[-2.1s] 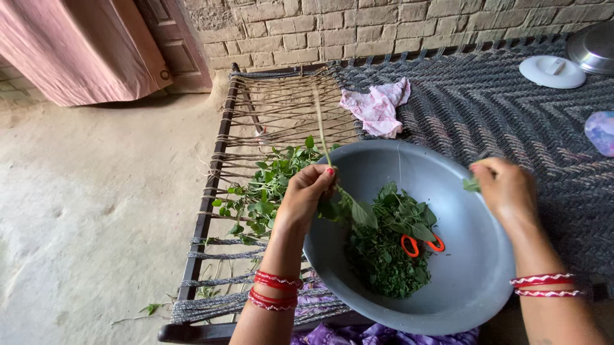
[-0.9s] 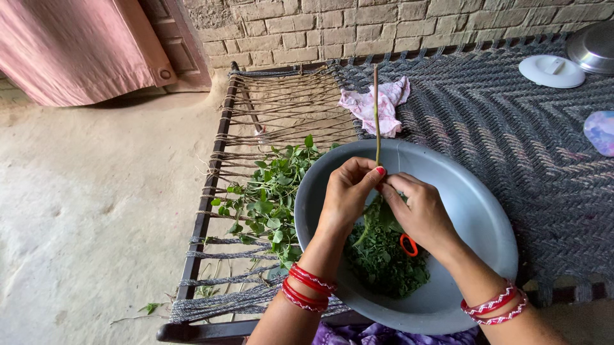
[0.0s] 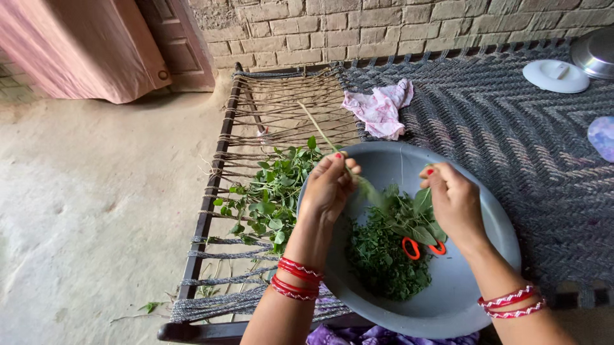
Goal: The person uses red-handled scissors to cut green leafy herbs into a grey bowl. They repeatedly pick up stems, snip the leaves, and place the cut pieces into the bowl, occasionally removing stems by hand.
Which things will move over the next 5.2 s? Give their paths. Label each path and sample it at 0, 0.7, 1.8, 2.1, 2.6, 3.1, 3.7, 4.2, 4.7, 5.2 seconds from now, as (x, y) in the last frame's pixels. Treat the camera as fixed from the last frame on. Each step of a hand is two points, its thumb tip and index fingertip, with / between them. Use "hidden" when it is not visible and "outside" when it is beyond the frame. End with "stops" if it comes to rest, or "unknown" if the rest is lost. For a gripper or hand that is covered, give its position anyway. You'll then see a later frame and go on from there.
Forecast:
straight green herb stem: (342, 160) (363, 159) (260, 154) (164, 176) hidden hidden hidden hidden hidden hidden
leafy herb stem with forked root: hidden hidden hidden hidden hidden hidden (277, 124) (408, 163) (410, 176) (398, 178)
left hand: (339, 154)/(345, 155) (362, 161)/(368, 162) (258, 160)/(265, 161) (169, 183)/(162, 182) (255, 183)/(249, 178) (254, 177)/(253, 181) (259, 123)/(258, 114) (384, 163)/(387, 159) (403, 187)/(403, 177) (396, 182)/(394, 179)
right hand: (430, 172)/(425, 171) (385, 193)/(387, 191) (396, 192)/(387, 195) (395, 196)/(391, 197) (394, 201)/(391, 205) (388, 208)/(387, 209) (398, 205)/(390, 203) (449, 164)/(443, 153) (427, 180)/(419, 177) (419, 187)/(407, 186)

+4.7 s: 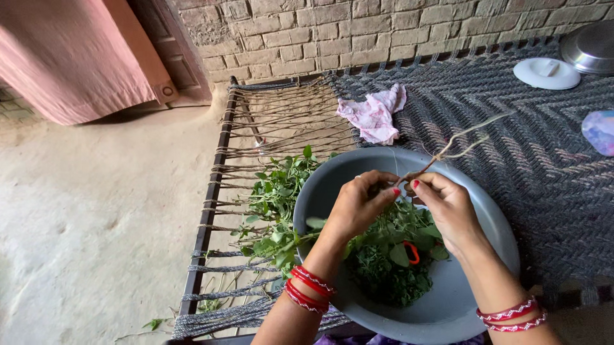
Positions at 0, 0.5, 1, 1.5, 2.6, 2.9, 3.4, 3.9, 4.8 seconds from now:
leafy herb stem with forked root: (399, 183) (388, 185) (386, 192) (355, 189) (386, 198) (380, 199) (374, 189) (374, 189) (362, 185)
left hand: (393, 194)/(393, 184) (386, 190)/(384, 186) (384, 194)/(385, 198) (355, 180)/(360, 187) (383, 196)/(383, 200) (376, 197)/(379, 199) (373, 184)/(374, 184) (373, 184)/(376, 182) (364, 177)/(370, 181)
right hand: (416, 186)/(408, 183) (409, 192)/(398, 192) (417, 189)/(416, 186) (484, 167)/(484, 162) (398, 194)/(397, 189) (436, 177)/(437, 176) (392, 196)/(385, 194) (389, 203)/(381, 203) (425, 190)/(414, 192)

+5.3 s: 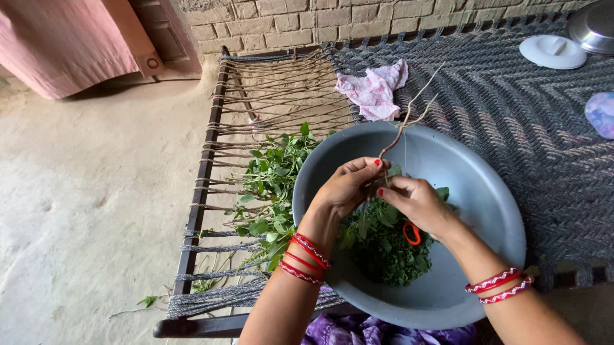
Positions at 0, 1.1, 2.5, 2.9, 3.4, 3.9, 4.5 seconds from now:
leafy herb stem with forked root: (379, 169) (388, 178) (382, 178) (376, 175) (382, 180) (380, 183) (392, 159)
left hand: (375, 165)/(382, 166) (388, 184)/(379, 184) (379, 174)/(384, 182) (376, 173)/(377, 173) (381, 179)/(376, 186) (378, 183)/(378, 185) (389, 148)/(401, 147)
right hand: (382, 193)/(376, 193) (397, 180)/(401, 175) (434, 169)/(433, 168) (387, 186)/(385, 187) (389, 188)/(390, 184) (435, 166)/(430, 162) (384, 191)/(374, 184)

